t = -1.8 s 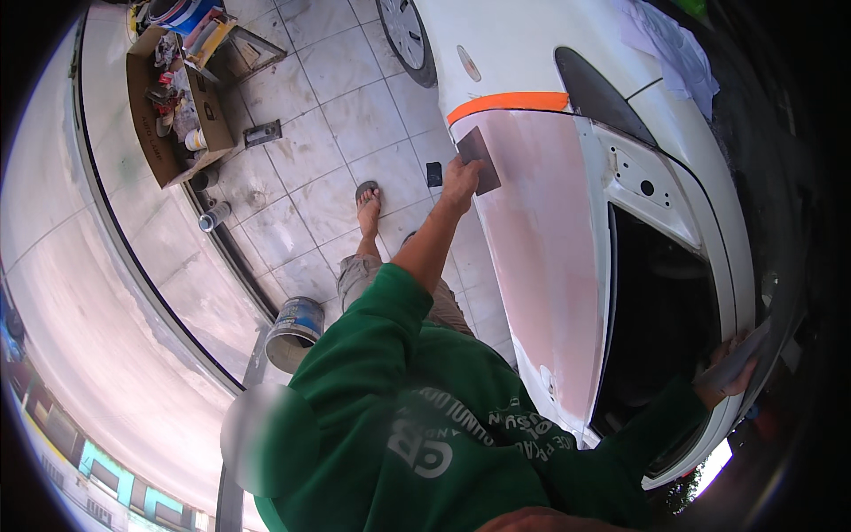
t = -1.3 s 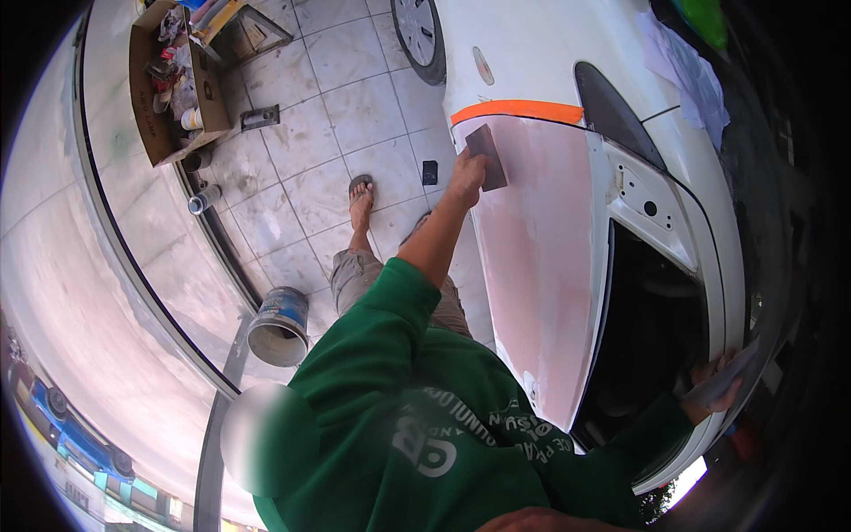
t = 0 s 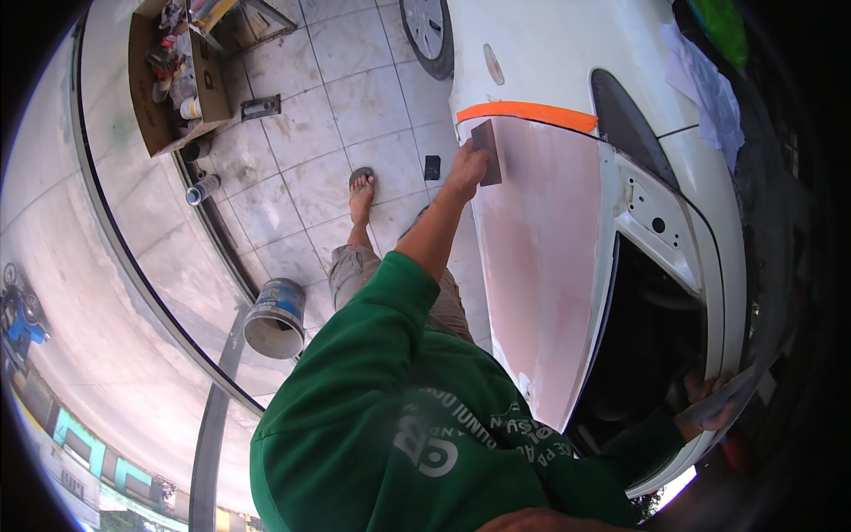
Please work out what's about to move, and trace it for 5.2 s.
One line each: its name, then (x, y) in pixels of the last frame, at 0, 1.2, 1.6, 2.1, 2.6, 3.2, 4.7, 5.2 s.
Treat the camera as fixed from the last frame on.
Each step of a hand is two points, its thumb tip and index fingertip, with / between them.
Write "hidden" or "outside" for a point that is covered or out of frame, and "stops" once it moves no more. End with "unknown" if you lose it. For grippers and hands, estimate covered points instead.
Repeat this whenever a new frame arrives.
small metal putty spreader: (488, 152) (522, 151) (498, 164) (482, 161) (523, 164) (496, 155) (519, 164) (287, 204)
large metal putty spreader: (718, 398) (716, 399) (717, 399) (715, 399) (715, 396) (711, 410) (705, 387) (519, 346)
left hand: (490, 155)/(492, 142) (527, 171)/(522, 144) (503, 170)/(505, 151) (485, 162)/(484, 151) (527, 185)/(527, 159) (502, 161)/(503, 144) (525, 175)/(527, 157) (293, 192)/(289, 182)
right hand: (730, 407)/(742, 368) (722, 403)/(735, 371) (726, 406)/(732, 377) (725, 402)/(739, 367) (719, 405)/(734, 370) (718, 413)/(733, 384) (720, 398)/(728, 366) (543, 356)/(534, 328)

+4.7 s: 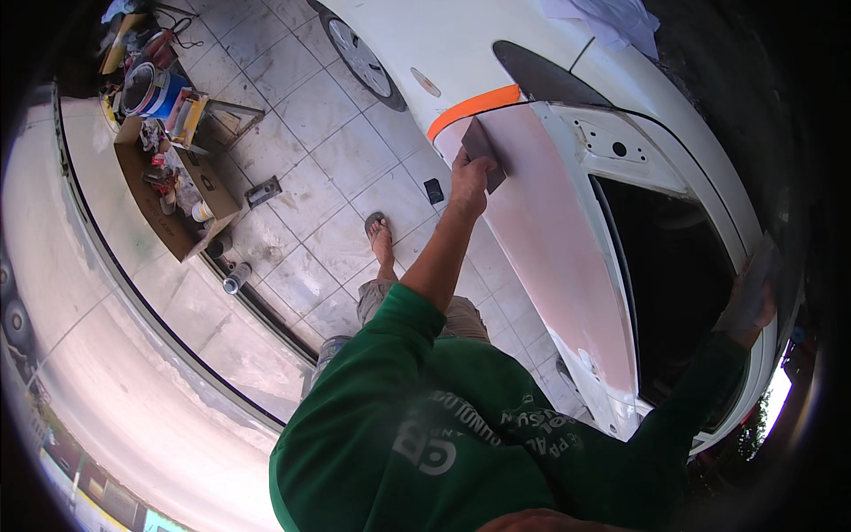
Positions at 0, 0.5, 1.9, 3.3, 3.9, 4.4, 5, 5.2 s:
small metal putty spreader: (484, 154) (310, 265) (382, 480) (479, 446) (528, 342) (508, 118) (515, 123) (523, 114)
large metal putty spreader: (751, 283) (547, 316) (418, 484) (505, 423) (581, 333) (612, 300) (613, 298) (613, 293)
left hand: (493, 161)/(489, 145) (310, 253)/(305, 246) (383, 471)/(396, 486) (442, 469)/(495, 454) (514, 332)/(542, 335) (496, 146)/(499, 121) (501, 155)/(518, 126) (514, 134)/(525, 105)
right hand: (770, 287)/(766, 250) (569, 316)/(557, 295) (413, 496)/(413, 469) (507, 436)/(507, 409) (591, 339)/(584, 321) (631, 304)/(619, 282) (634, 299)/(622, 280) (631, 296)/(620, 275)

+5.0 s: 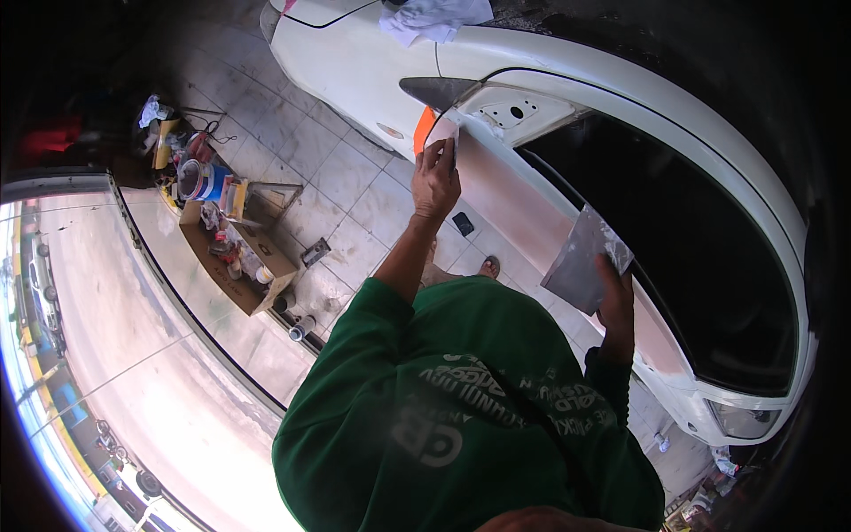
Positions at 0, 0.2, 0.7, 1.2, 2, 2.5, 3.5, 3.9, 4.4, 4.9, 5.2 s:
small metal putty spreader: (448, 137) (449, 128) (506, 224) (477, 148) (482, 161) (472, 158) (476, 229) (482, 216) (468, 156) (471, 151) (470, 143)
large metal putty spreader: (586, 259) (586, 255) (547, 214) (593, 237) (589, 244) (597, 245) (573, 204) (611, 207) (610, 245) stops
left hand: (449, 167)/(450, 139) (450, 146)/(446, 120) (493, 243)/(515, 222) (462, 160)/(479, 137) (466, 177)/(485, 151) (455, 168)/(475, 151) (459, 241)/(487, 219) (469, 220)/(494, 201) (451, 167)/(468, 147) (456, 154)/(474, 140) (455, 150)/(472, 135)
right hand: (606, 252)/(595, 239) (601, 250)/(593, 236) (566, 213)/(549, 200) (611, 235)/(602, 214) (608, 246)/(598, 225) (616, 247)/(606, 226) (571, 212)/(563, 199) (636, 208)/(623, 189) (634, 245)/(631, 231) (636, 245)/(629, 227) (640, 243)/(630, 231)

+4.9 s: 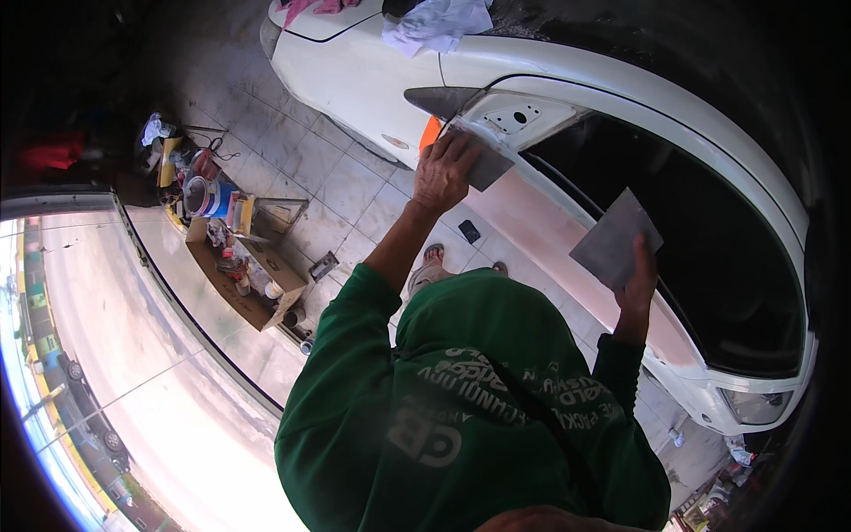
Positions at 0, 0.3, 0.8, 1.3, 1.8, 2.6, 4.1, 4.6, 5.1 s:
small metal putty spreader: (477, 158) (476, 151) (476, 160) (476, 159) (459, 180) (489, 217) (474, 160) (478, 154) (504, 234)
large metal putty spreader: (616, 241) (618, 242) (618, 245) (615, 248) (604, 247) (601, 213) (614, 247) (613, 246) (568, 221)
left hand: (463, 163)/(479, 148) (462, 159)/(477, 143) (458, 165)/(475, 148) (458, 164)/(476, 147) (449, 184)/(462, 165) (482, 228)/(506, 212) (463, 172)/(483, 152) (469, 166)/(487, 153) (499, 249)/(520, 231)
right hand: (640, 239)/(632, 223) (644, 236)/(634, 226) (643, 240)/(633, 228) (622, 255)/(635, 235) (619, 250)/(621, 231) (618, 221)/(615, 199) (611, 261)/(630, 241) (607, 258)/(633, 235) (585, 228)/(571, 207)

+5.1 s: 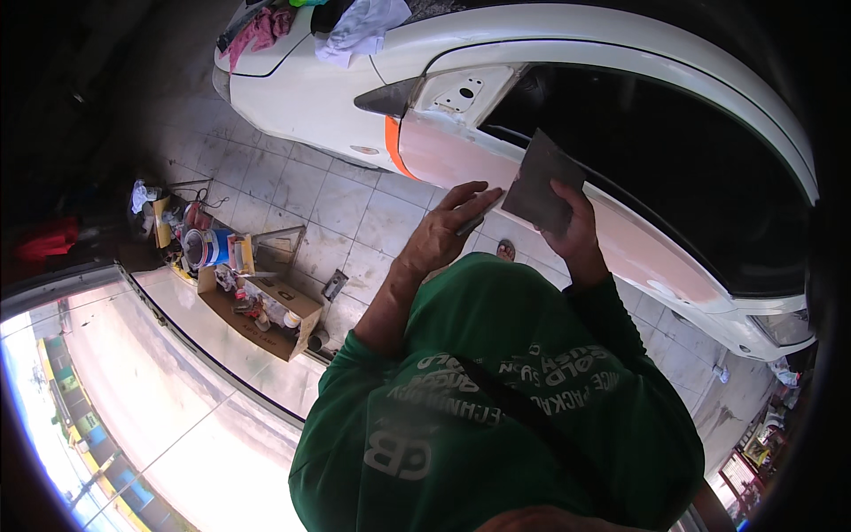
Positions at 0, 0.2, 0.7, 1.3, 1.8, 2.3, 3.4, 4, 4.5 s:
small metal putty spreader: (481, 213) (473, 217) (445, 151) (444, 144) (443, 144) (433, 161) (449, 152) (445, 153) (440, 156)
large metal putty spreader: (544, 184) (553, 164) (605, 166) (606, 180) (607, 179) (597, 189) (603, 168) (607, 181) (604, 184)
left hand: (480, 229)/(496, 205) (480, 246)/(489, 212) (436, 166)/(451, 139) (434, 160)/(446, 130) (433, 162)/(448, 135) (422, 169)/(435, 146) (439, 168)/(452, 139) (431, 164)/(439, 137) (431, 165)/(436, 140)
right hand: (562, 186)/(544, 169) (555, 173)/(550, 159) (617, 167)/(625, 146) (606, 197)/(611, 175) (606, 192)/(618, 169) (602, 199)/(610, 174) (605, 180)/(612, 158) (608, 196)/(609, 179) (604, 198)/(607, 180)

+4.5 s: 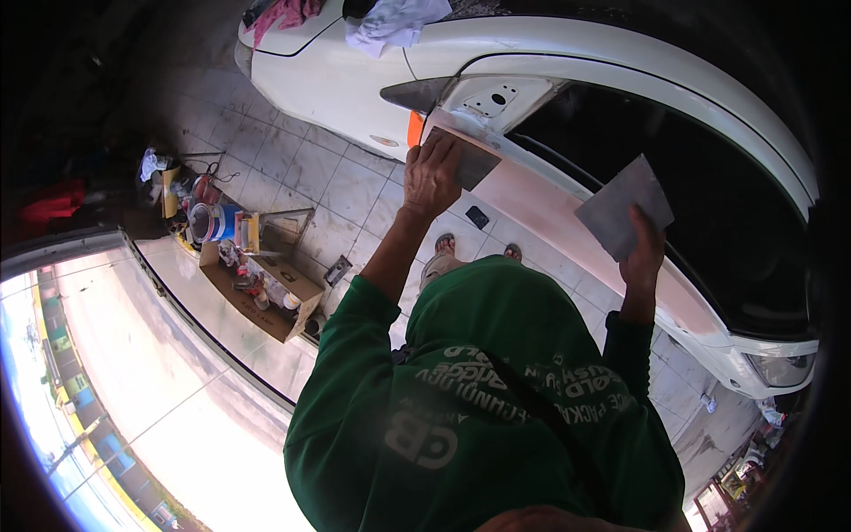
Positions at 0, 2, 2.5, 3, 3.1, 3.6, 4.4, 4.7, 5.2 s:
small metal putty spreader: (463, 158) (462, 151) (468, 143) (467, 145) (467, 139) (456, 160) (453, 191) (489, 286) (497, 323)
large metal putty spreader: (624, 207) (624, 218) (623, 223) (621, 223) (620, 222) (615, 230) (579, 271) (544, 300) (605, 391)
left hand: (452, 166)/(461, 141) (447, 166)/(454, 137) (452, 152)/(462, 126) (453, 156)/(463, 130) (455, 150)/(465, 124) (444, 169)/(454, 143) (445, 195)/(447, 175) (494, 293)/(510, 262) (493, 334)/(499, 320)
right hand: (622, 221)/(628, 204) (633, 224)/(637, 206) (622, 236)/(631, 217) (620, 235)/(630, 216) (621, 235)/(633, 213) (617, 245)/(627, 224) (578, 285)/(585, 268) (536, 316)/(548, 298) (614, 400)/(613, 381)

